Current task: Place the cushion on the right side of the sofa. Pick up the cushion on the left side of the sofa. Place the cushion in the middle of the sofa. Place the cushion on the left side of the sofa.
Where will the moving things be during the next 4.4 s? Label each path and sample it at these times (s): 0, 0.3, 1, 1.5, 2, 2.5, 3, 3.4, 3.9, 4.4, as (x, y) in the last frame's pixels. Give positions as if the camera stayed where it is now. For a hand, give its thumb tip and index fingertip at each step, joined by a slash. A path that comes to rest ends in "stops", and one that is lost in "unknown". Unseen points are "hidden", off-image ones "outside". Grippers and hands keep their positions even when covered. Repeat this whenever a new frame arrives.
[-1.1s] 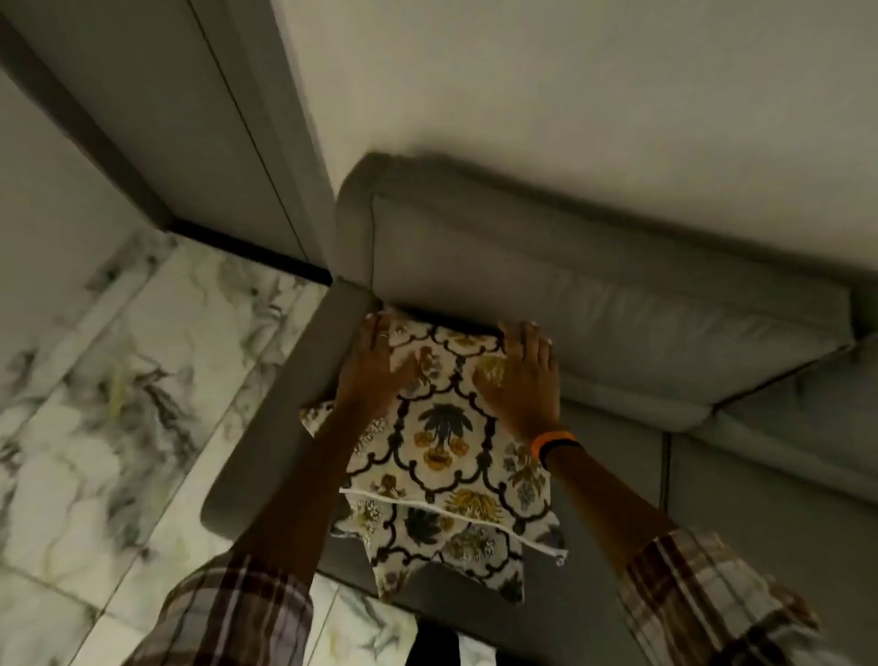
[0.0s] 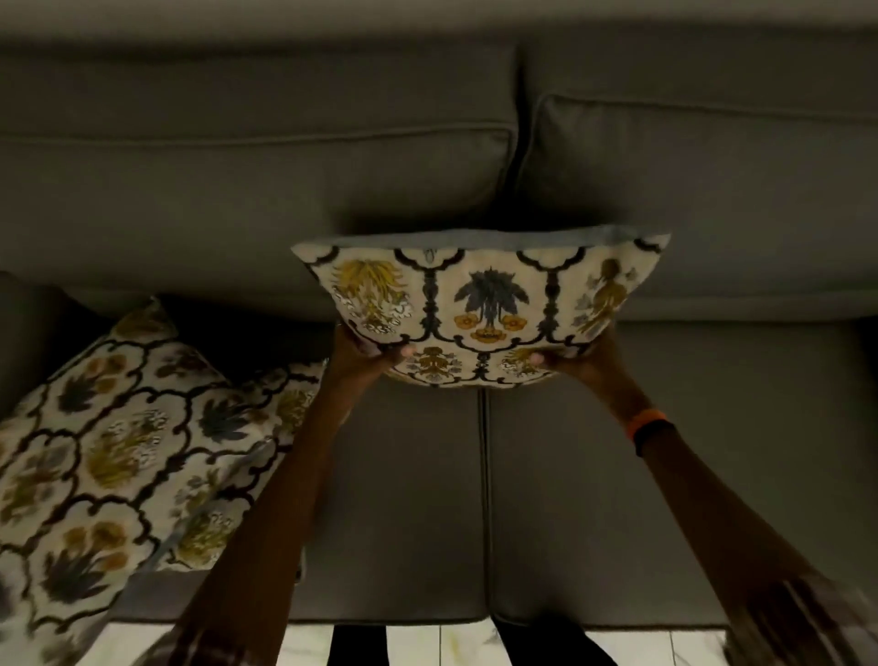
floral patterned cushion: (480, 305) (481, 316) (467, 329) stops
floral patterned cushion: (117, 467) (117, 467) (91, 458) (86, 469) (492, 397) outside outside outside (763, 381) hidden
floral patterned cushion: (240, 494) (240, 494) (240, 494) (240, 494) (240, 494) (240, 494) (240, 494) (240, 494) (240, 494) (198, 469)
left hand: (407, 357)/(376, 309) (430, 355)/(405, 321) (51, 428)/(12, 428) outside unknown
right hand: (529, 365)/(559, 303) (536, 359)/(563, 313) (182, 362)/(204, 349) (130, 364)/(170, 368) unknown

